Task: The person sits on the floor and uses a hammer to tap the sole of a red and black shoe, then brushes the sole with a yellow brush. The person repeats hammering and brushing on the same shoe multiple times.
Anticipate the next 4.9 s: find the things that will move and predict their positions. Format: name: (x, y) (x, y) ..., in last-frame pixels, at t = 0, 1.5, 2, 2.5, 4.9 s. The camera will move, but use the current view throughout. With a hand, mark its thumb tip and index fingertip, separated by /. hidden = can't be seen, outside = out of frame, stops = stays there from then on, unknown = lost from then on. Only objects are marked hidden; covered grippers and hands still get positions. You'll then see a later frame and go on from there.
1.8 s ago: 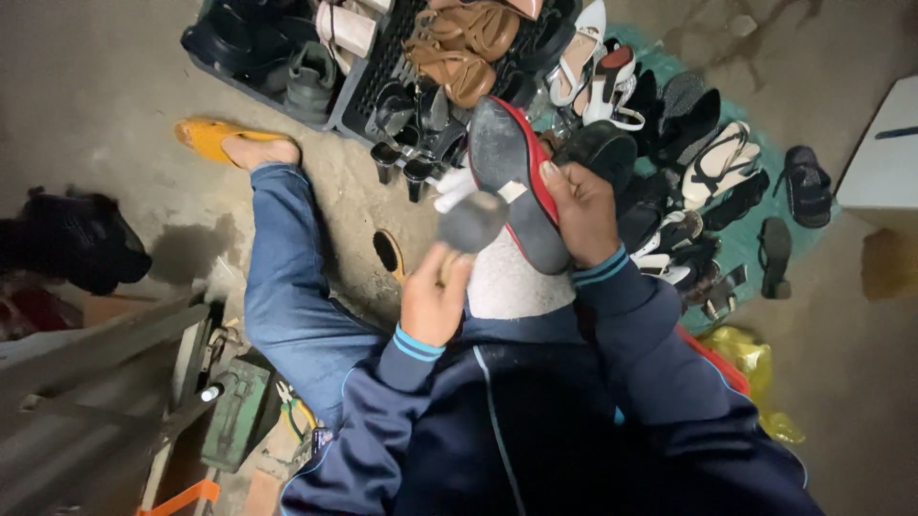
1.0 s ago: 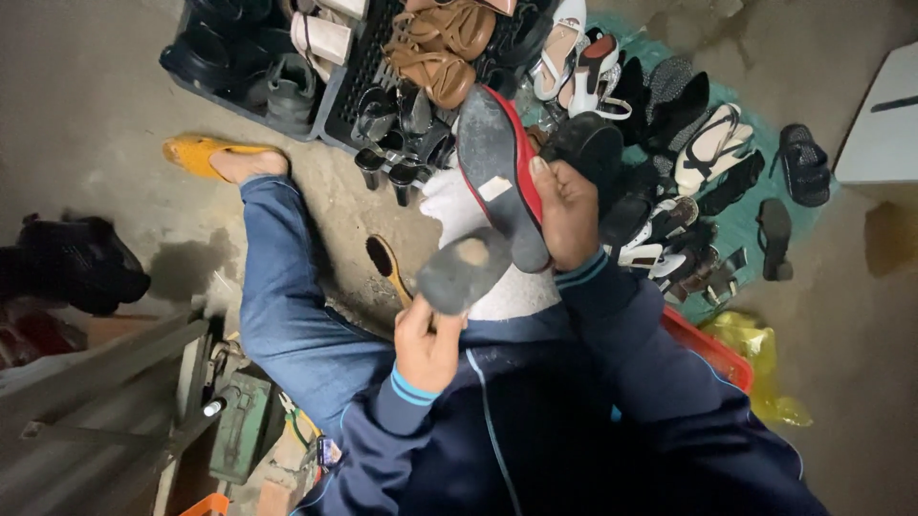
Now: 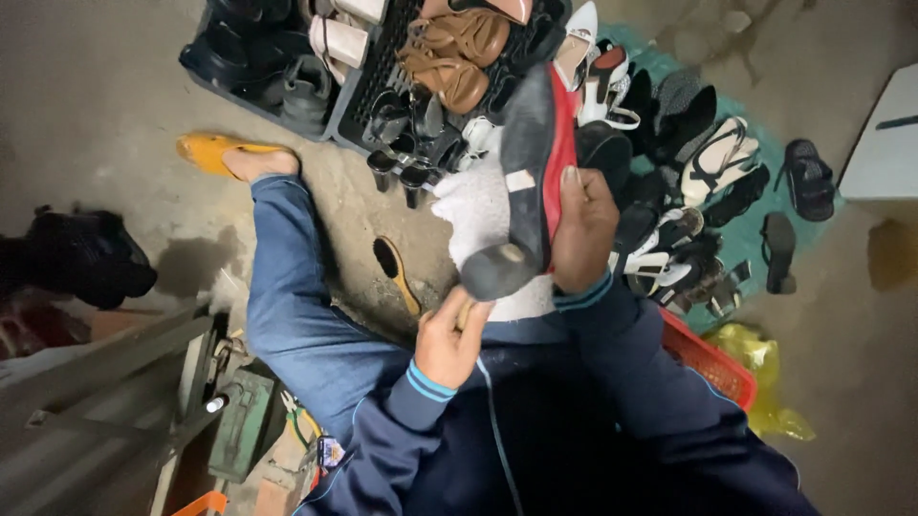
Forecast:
red flat shoe with black sole: (538, 169) (527, 228) (529, 236) (534, 269) hidden
rubber mallet with wooden handle: (495, 277) (486, 278) (472, 262) (472, 261) (363, 240)
left hand: (478, 303)/(469, 330) (475, 292)/(479, 305) (469, 281)/(473, 285) (468, 279)/(473, 280) (233, 146)/(257, 135)
right hand: (581, 174)/(565, 188) (555, 221)/(550, 243) (553, 231)/(545, 243) (550, 248)/(543, 262) unknown

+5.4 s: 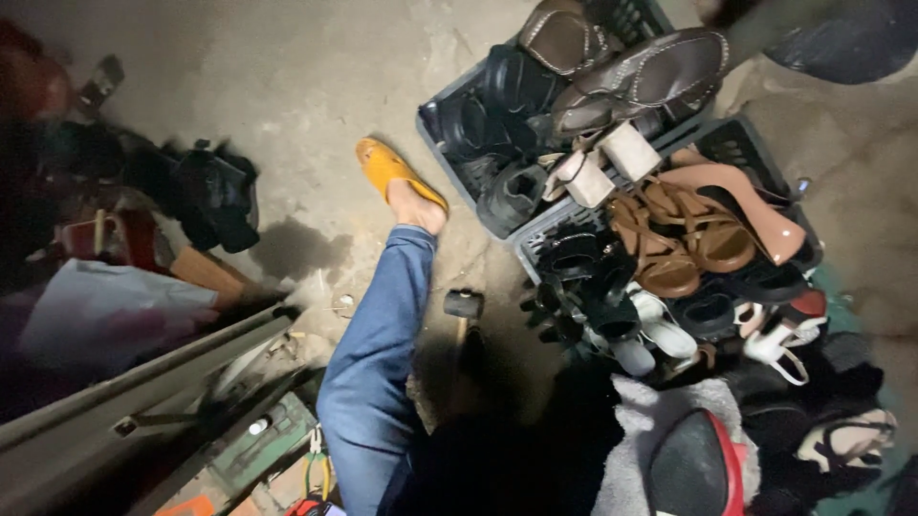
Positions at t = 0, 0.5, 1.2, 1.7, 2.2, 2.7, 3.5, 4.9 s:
red flat shoe with black sole: hidden (682, 466) outside outside (687, 484) outside outside outside
yellow shoe brush: (472, 351) (474, 351) (599, 358) (658, 414) (651, 437) (629, 446) (591, 447) (589, 506)
left hand: (406, 173)/(401, 162) (400, 181)/(377, 166) (602, 499)/(585, 442) outside outside outside outside outside

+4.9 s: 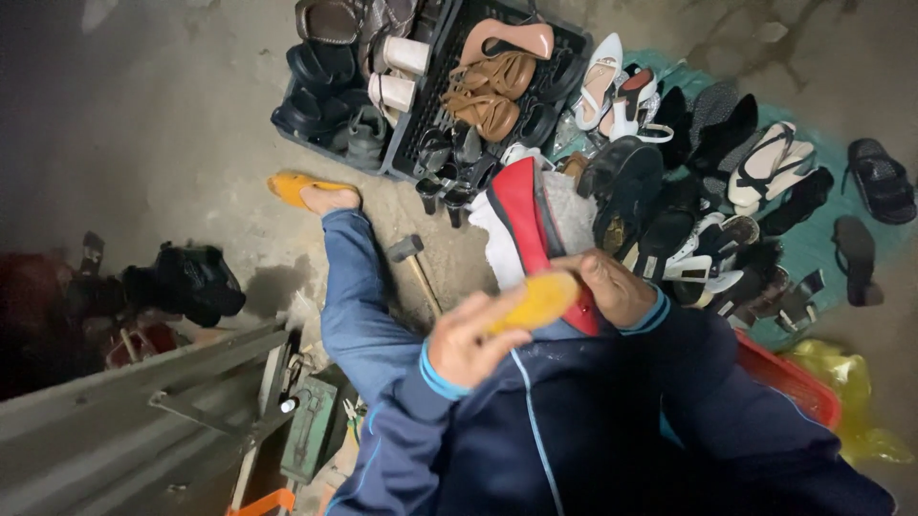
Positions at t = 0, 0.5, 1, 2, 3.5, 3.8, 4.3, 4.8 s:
red flat shoe with black sole: (538, 241) (537, 240) (538, 247) (543, 234) (558, 226) (561, 252) (561, 254) (543, 239)
yellow shoe brush: (535, 304) (539, 286) (514, 265) (508, 266) (522, 292) (513, 267) (509, 240) (487, 236)
left hand: (529, 336)/(521, 294) (531, 319)/(527, 279) (505, 294)/(495, 263) (507, 296)/(494, 260) (520, 315)/(510, 275) (515, 296)/(500, 259) (510, 268)/(495, 234) (492, 260)/(470, 225)
right hand: (586, 255)/(543, 291) (547, 321)/(550, 294) (557, 306)/(563, 287) (532, 281)/(544, 240) (562, 267)/(551, 247) (582, 291)/(570, 280) (558, 297)/(571, 279) (557, 297)/(566, 295)

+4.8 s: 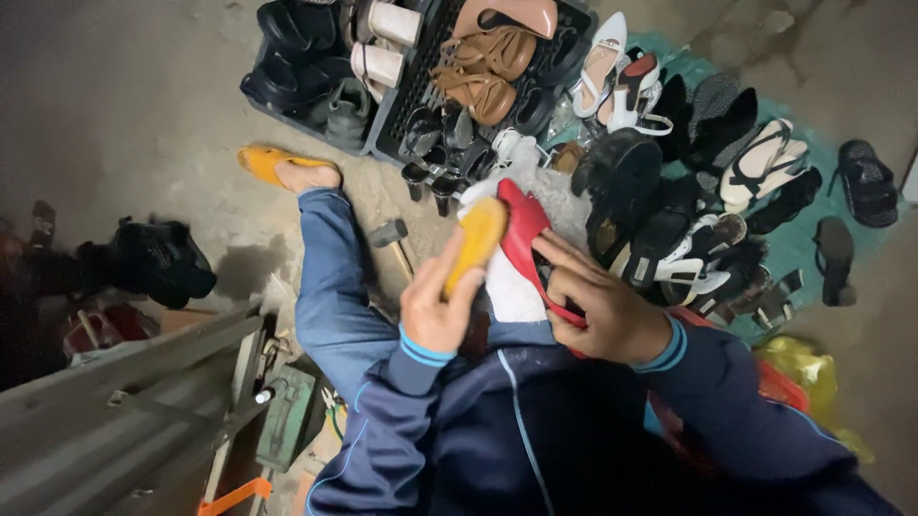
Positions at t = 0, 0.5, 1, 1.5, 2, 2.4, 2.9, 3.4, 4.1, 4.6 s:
red flat shoe with black sole: (535, 247) (542, 265) (555, 264) (538, 263) (544, 265) (593, 238) (524, 296) (530, 295) (516, 291) (539, 257)
yellow shoe brush: (476, 242) (461, 256) (472, 256) (468, 259) (478, 259) (477, 302) (479, 275) (471, 248) (493, 280) (484, 233)
left hand: (480, 268)/(458, 231) (465, 279)/(444, 243) (475, 280)/(454, 239) (478, 285)/(461, 255) (486, 284)/(467, 253) (478, 328)/(464, 284) (486, 302)/(467, 260) (472, 275)/(459, 240) (496, 313)/(489, 270) (482, 263)/(469, 221)
right hand: (548, 309)/(558, 308) (572, 293)/(574, 297) (560, 286)/(553, 248) (561, 227)/(509, 240) (572, 226)/(509, 234) (529, 276)/(515, 296) (527, 337)/(530, 341) (536, 338)/(557, 340) (522, 335)/(562, 344) (526, 325)/(570, 329)

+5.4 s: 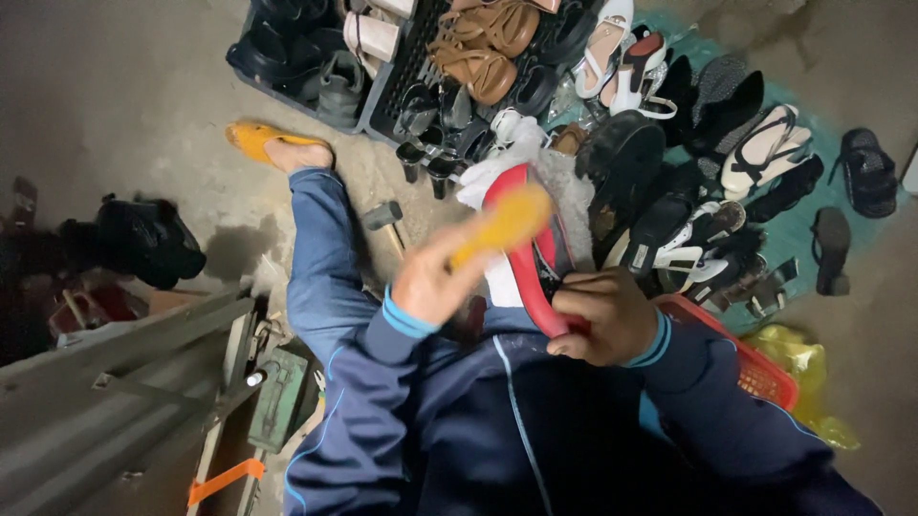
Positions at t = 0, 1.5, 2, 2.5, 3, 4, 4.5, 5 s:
red flat shoe with black sole: (534, 258) (538, 228) (544, 242) (564, 233) (527, 256) (536, 252) (527, 245) (536, 250)
yellow shoe brush: (505, 225) (484, 255) (463, 232) (461, 260) (494, 309) (484, 224) (475, 230) (484, 239)
left hand: (497, 258)/(491, 219) (486, 286)/(465, 247) (467, 256)/(447, 216) (461, 288)/(452, 248) (490, 339)/(485, 289) (483, 257)/(467, 216) (474, 260)/(457, 217) (484, 269)/(471, 225)
right hand: (548, 348)/(571, 323) (600, 190)/(542, 221) (577, 215)/(532, 235) (530, 260)/(520, 276) (534, 308)/(534, 329) (521, 283)/(538, 234) (515, 276)/(528, 238) (514, 271)/(525, 227)

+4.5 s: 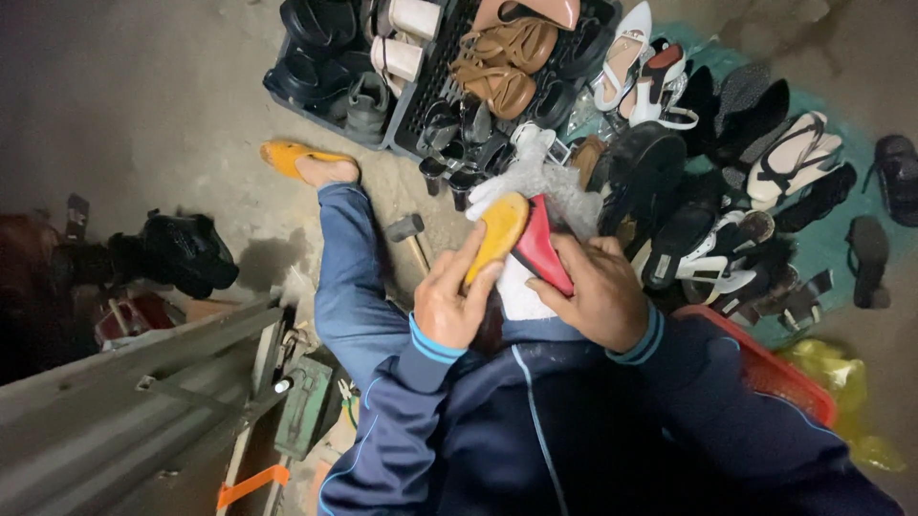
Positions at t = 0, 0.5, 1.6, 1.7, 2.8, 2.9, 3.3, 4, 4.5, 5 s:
red flat shoe with black sole: (548, 252) (556, 256) (511, 229) (510, 228) (565, 254) (565, 246) (559, 226) (548, 246) stops
yellow shoe brush: (496, 236) (505, 246) (487, 284) (509, 297) (492, 254) (494, 259) (504, 259) (495, 232) (503, 228) (493, 232)
left hand: (495, 266)/(478, 225) (505, 275)/(493, 232) (490, 311)/(476, 270) (508, 321)/(495, 278) (498, 275)/(480, 240) (500, 283)/(481, 248) (506, 280)/(491, 244) (494, 264)/(482, 225) (497, 261)/(488, 228) (498, 260)/(483, 221)
right hand: (536, 283)/(549, 245) (535, 278)/(546, 234) (523, 328)/(549, 323) (531, 323)/(552, 318) (577, 337)/(593, 331) (576, 316)/(567, 299) (554, 264)/(538, 232) (543, 274)/(530, 265) (539, 269)/(525, 252) (546, 264)/(540, 257)

